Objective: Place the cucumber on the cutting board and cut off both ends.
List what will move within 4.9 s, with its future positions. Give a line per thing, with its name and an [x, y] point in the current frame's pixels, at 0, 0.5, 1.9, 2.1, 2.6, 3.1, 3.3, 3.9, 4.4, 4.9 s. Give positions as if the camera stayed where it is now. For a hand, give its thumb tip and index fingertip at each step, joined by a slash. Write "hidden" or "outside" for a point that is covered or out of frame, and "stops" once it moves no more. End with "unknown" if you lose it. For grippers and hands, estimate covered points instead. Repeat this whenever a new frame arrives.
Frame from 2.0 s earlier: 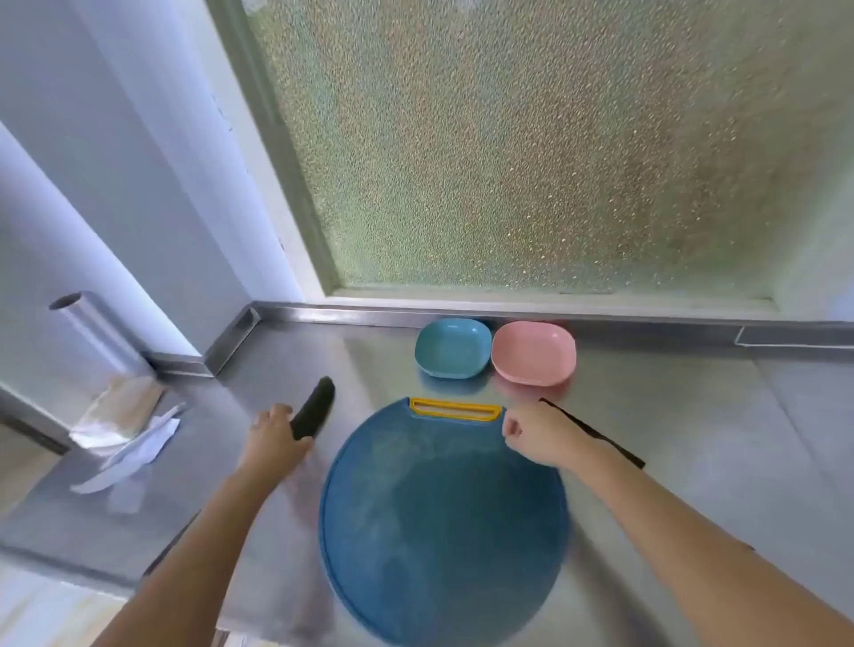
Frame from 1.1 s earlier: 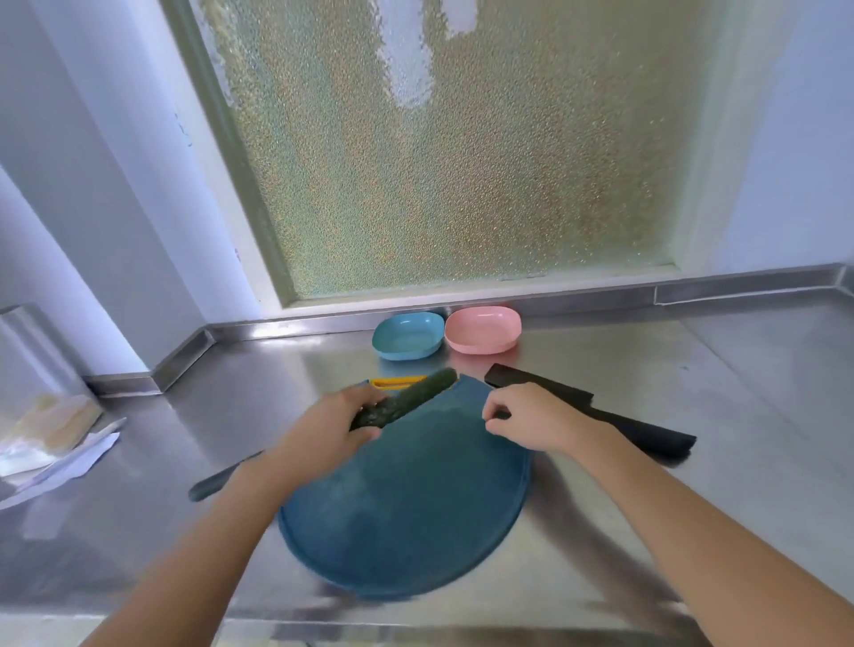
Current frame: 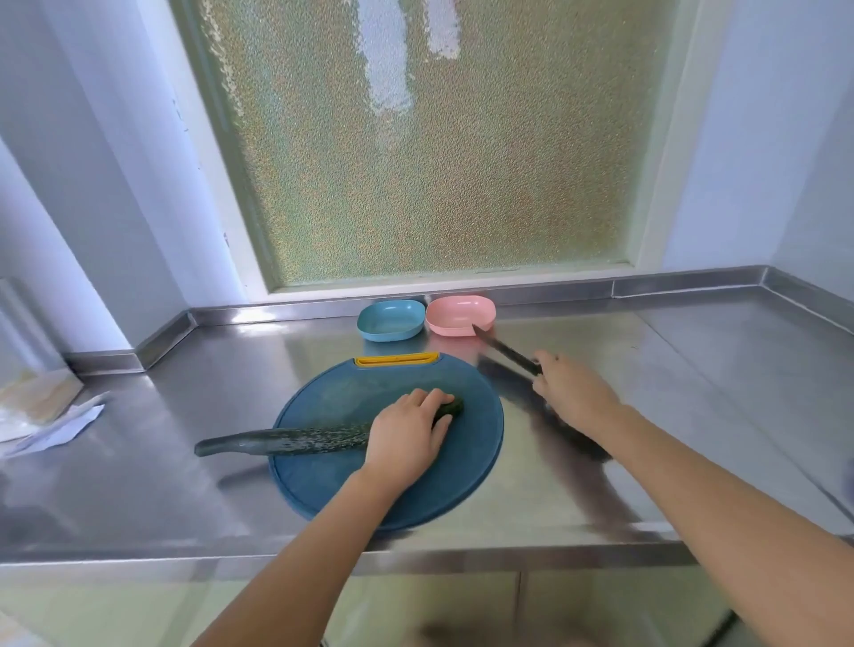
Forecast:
black kitchen knife: [534, 367] [494, 403] [485, 401] [482, 407] [487, 399] [489, 400] [490, 400] [485, 413] [490, 407] [498, 396]
right hand: [544, 376]/[539, 372] [499, 395]/[510, 402] [484, 384]/[500, 398] [481, 392]/[497, 402] [486, 384]/[496, 399] [490, 386]/[498, 401] [491, 388]/[493, 400] [482, 400]/[494, 413] [491, 399]/[499, 414] [499, 389]/[505, 401]

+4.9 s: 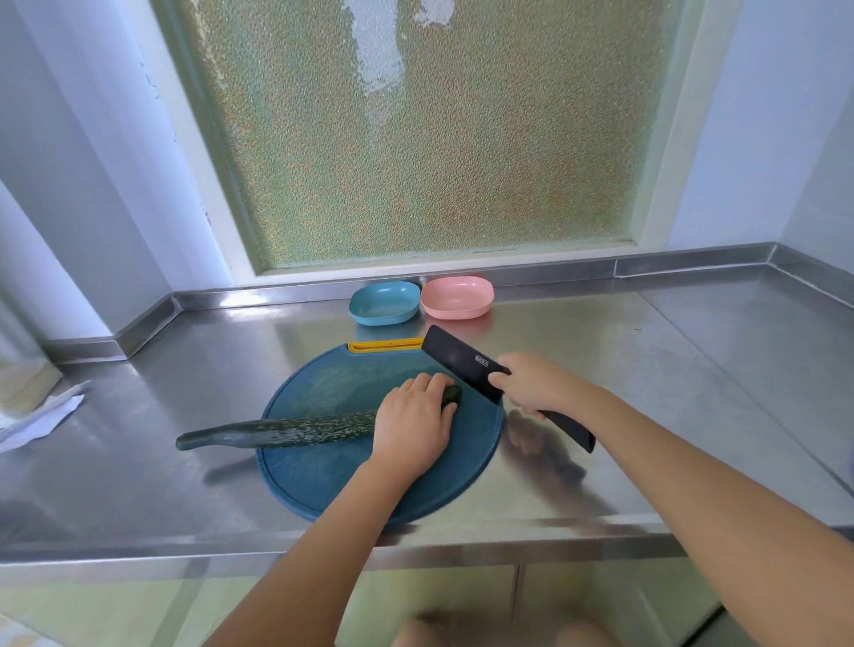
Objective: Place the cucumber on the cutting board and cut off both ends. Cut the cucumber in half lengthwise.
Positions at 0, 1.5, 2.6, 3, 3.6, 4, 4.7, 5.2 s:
long green cucumber: [320, 428] [345, 428] [359, 398] [360, 396] stops
black kitchen knife: [496, 380] [503, 368] [514, 388] [515, 389] [508, 390] [506, 389] [502, 387] [505, 394]
left hand: [453, 394]/[449, 378] [405, 346]/[389, 335] [394, 401]/[397, 398] [395, 403]/[396, 398] [402, 398]/[395, 398] [407, 402]/[384, 399] stops
right hand: [498, 374]/[505, 387] [494, 368]/[513, 375] [503, 382]/[534, 390] [503, 384]/[541, 393] [500, 385]/[532, 386] [498, 385]/[526, 385] [495, 384]/[526, 380] [497, 391]/[524, 386]

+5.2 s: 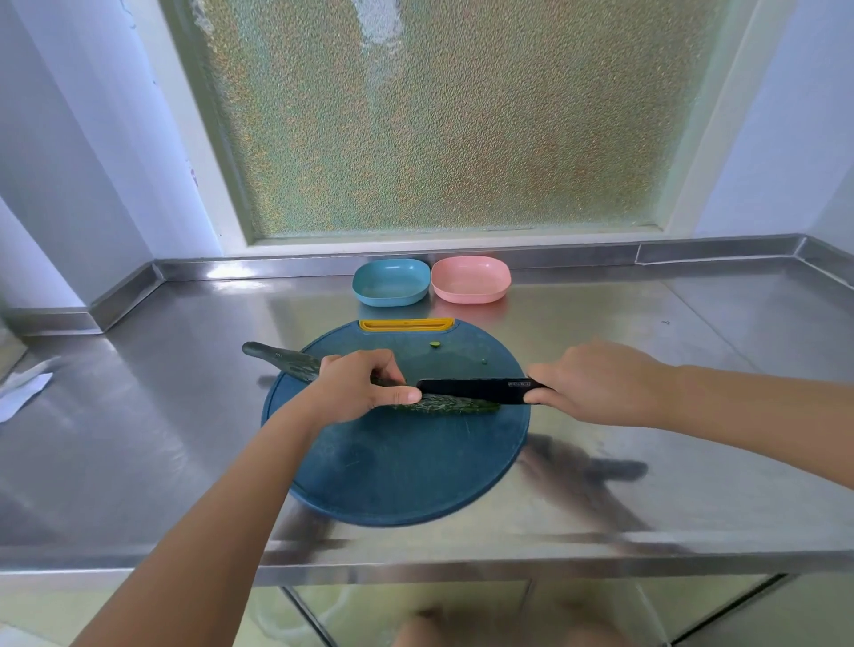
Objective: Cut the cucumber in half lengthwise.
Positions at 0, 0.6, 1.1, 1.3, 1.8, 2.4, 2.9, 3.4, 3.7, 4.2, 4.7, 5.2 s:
black kitchen knife: [532, 391] [534, 391] [533, 395] [540, 396] [539, 400] [522, 393] [484, 380] [455, 377] [439, 379] [417, 374] stops
left hand: [423, 391]/[397, 388] [424, 392]/[399, 388] [411, 406]/[404, 378] [371, 396]/[362, 374] [368, 387]/[364, 369] [366, 387]/[361, 368] [347, 383]/[354, 357] [283, 340]/[248, 333] [277, 342]/[252, 335] [266, 341]/[252, 338] stops
right hand: [525, 388]/[553, 383] [526, 391]/[548, 382] [524, 398]/[546, 391] [530, 394]/[549, 389] [529, 397]/[558, 408] [508, 393]/[540, 404] [467, 377]/[505, 385] [441, 373]/[479, 383] [425, 373]/[463, 379] [405, 370]/[438, 374] [402, 364]/[436, 371] [402, 363]/[436, 371]

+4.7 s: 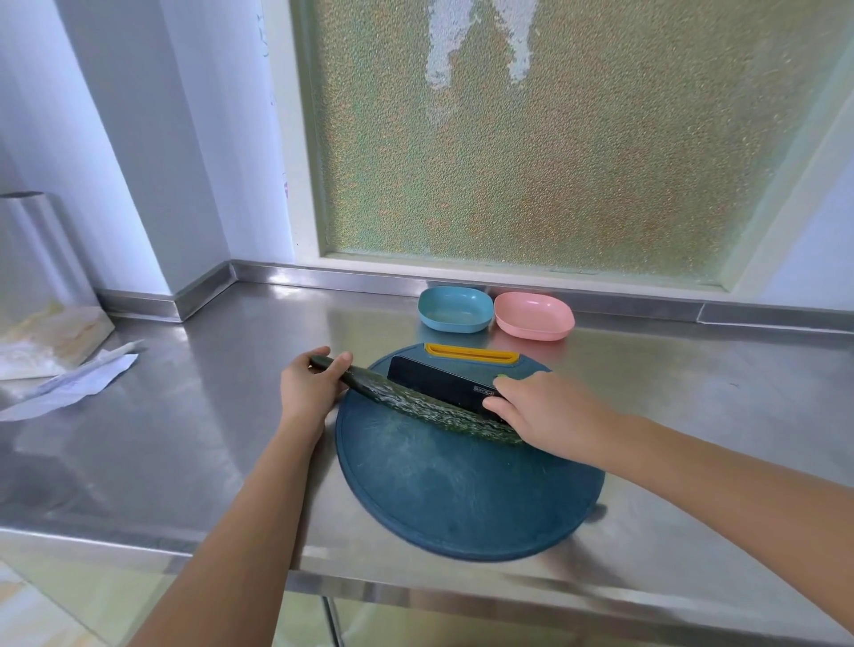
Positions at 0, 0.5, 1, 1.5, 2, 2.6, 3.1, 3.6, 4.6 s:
long green cucumber: [427, 408] [428, 409] [428, 410] [425, 410] [424, 409] [422, 409] [425, 411] [433, 412] [449, 420]
black kitchen knife: [495, 402] [495, 401] [493, 401] [491, 401] [483, 402] [481, 403] [488, 405] [544, 415] [635, 405]
left hand: [347, 353]/[329, 350] [348, 355]/[330, 351] [349, 355]/[331, 350] [348, 354]/[330, 349] [347, 354]/[331, 350] [347, 355]/[331, 350] [340, 357]/[327, 352] [337, 357]/[325, 351] [351, 351]/[365, 354]
right hand: [484, 393]/[515, 404] [484, 392]/[515, 405] [481, 395]/[516, 410] [478, 396]/[510, 410] [473, 397]/[504, 411] [472, 400]/[501, 408] [481, 402]/[515, 411] [536, 402]/[574, 412] [587, 439]/[612, 407]

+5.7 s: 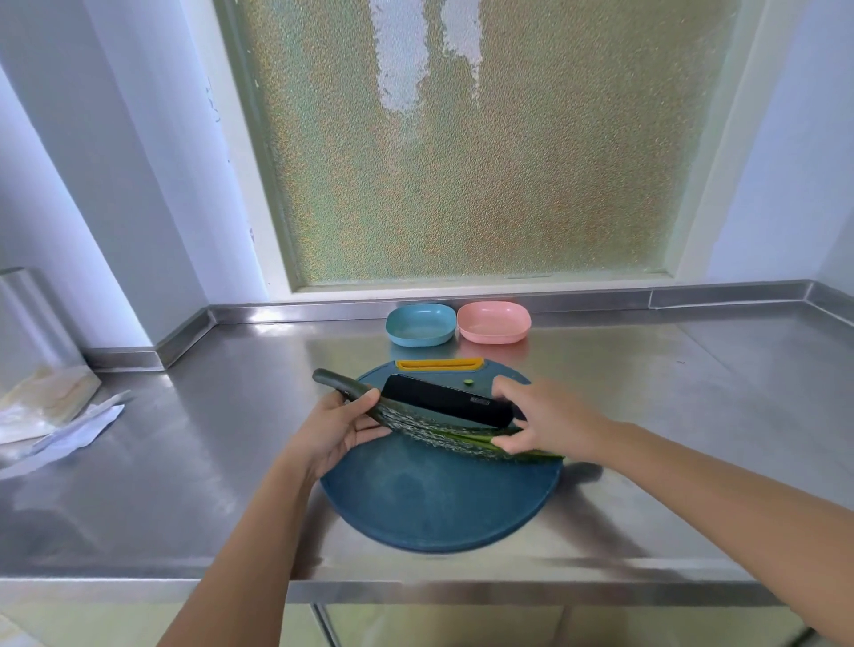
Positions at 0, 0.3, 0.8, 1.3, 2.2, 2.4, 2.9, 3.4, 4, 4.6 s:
long green cucumber: [431, 431] [428, 426] [436, 425] [443, 419] [465, 426] [465, 427] [457, 426] [457, 425] [452, 429] [449, 430]
black kitchen knife: [510, 412] [499, 404] [500, 375] [478, 390] [490, 386] [473, 379] [442, 393] [435, 391] [432, 400] [430, 401]
left hand: [380, 396]/[383, 394] [407, 414]/[398, 393] [426, 421]/[424, 407] [432, 405]/[434, 410] [365, 428]/[364, 412] [365, 425]/[365, 409] [367, 425]/[364, 409] [367, 422]/[368, 415] [360, 429]/[355, 413] [360, 428]/[357, 410]
right hand: [494, 441]/[503, 412] [478, 431]/[485, 399] [475, 402]/[483, 366] [457, 412]/[478, 398] [461, 404]/[473, 392] [450, 369]/[469, 383] [419, 381]/[448, 391] [412, 384]/[441, 392] [412, 396]/[440, 400] [413, 397]/[442, 400]

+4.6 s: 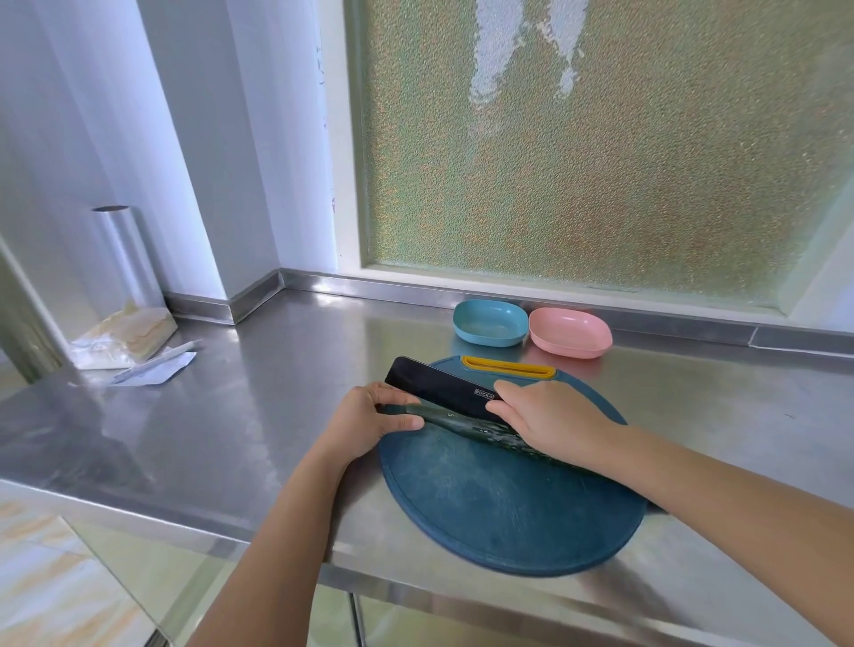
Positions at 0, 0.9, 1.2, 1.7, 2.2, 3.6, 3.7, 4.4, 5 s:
long green cucumber: [516, 442] [517, 441] [521, 445] [535, 443] [535, 443] [535, 443] [535, 443] [553, 446] [549, 445]
black kitchen knife: [504, 408] [498, 408] [493, 407] [488, 405] [480, 400] [485, 398] [503, 400] [535, 381] [534, 405]
left hand: [423, 421]/[421, 401] [415, 427]/[417, 407] [406, 425]/[409, 398] [406, 428]/[400, 387] [399, 385]/[403, 381] [423, 389]/[400, 355] [449, 401]/[437, 385] [488, 455]/[485, 415] [483, 465]/[491, 407]
right hand: [487, 400]/[518, 409] [482, 401]/[512, 408] [479, 400]/[509, 408] [475, 400]/[505, 408] [471, 397]/[498, 403] [477, 399]/[500, 402] [488, 400]/[506, 402] [505, 419]/[531, 382] [495, 420]/[512, 400]

